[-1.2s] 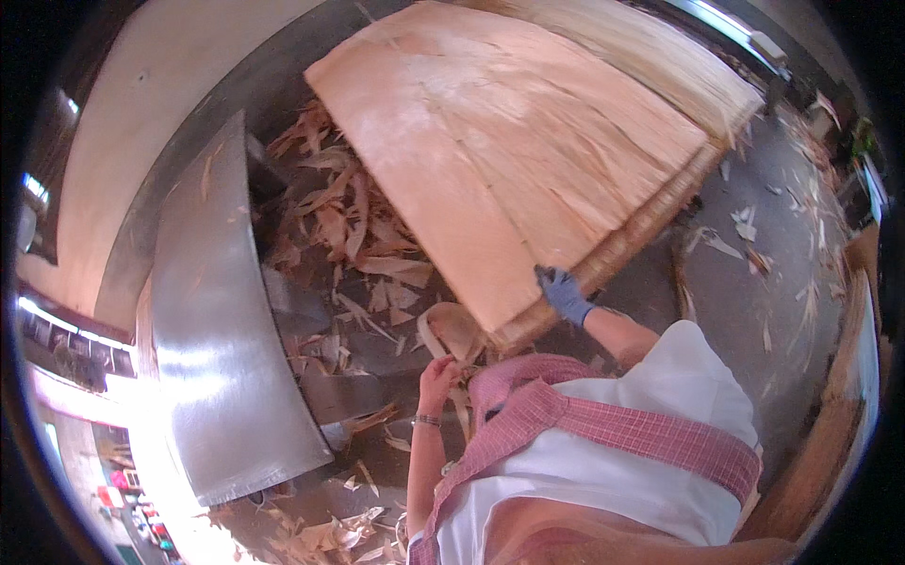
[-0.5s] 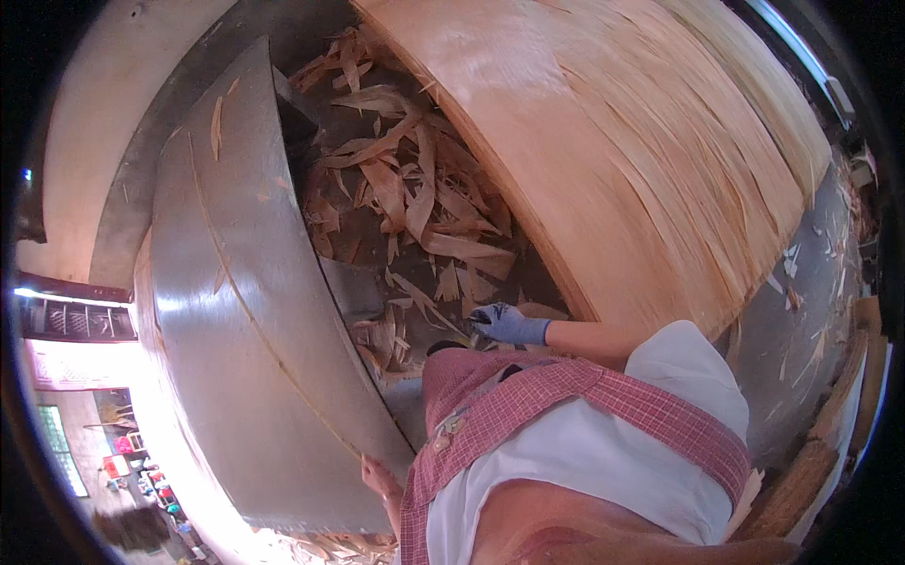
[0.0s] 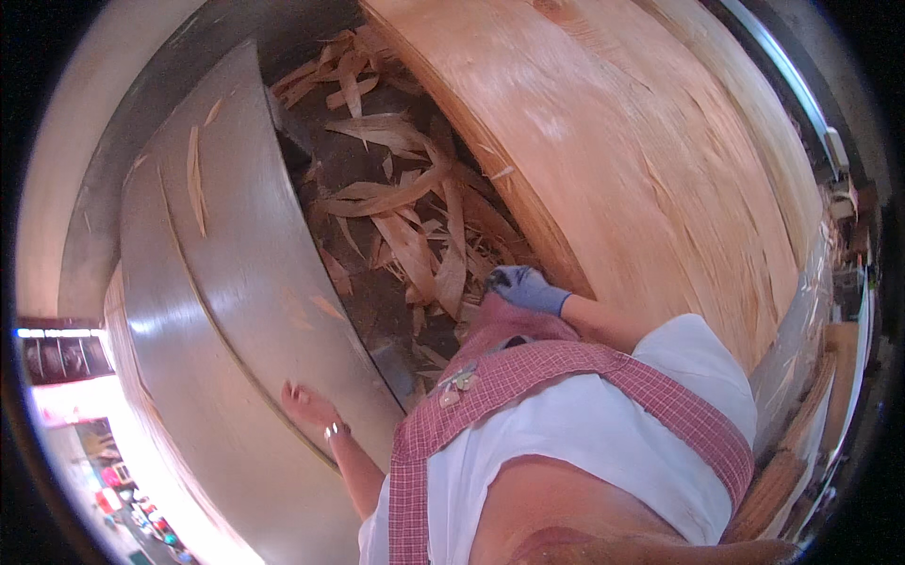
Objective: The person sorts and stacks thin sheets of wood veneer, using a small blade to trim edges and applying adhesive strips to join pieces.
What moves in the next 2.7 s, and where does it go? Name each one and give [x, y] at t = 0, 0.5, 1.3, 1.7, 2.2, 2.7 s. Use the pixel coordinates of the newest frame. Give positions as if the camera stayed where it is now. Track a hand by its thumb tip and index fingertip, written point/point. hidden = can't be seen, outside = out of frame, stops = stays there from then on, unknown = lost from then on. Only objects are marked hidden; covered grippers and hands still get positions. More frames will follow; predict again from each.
small dark trimming blade: [496, 278] [441, 114] [412, 35] [404, 21] [396, 29] [387, 38]
left hand: [294, 391]/[284, 384] [327, 62]/[323, 57] outside outside outside outside
right hand: [492, 286]/[492, 278] [435, 112]/[437, 117] [409, 32]/[413, 39] [400, 18]/[406, 24] [389, 26]/[396, 31] [381, 35]/[385, 42]

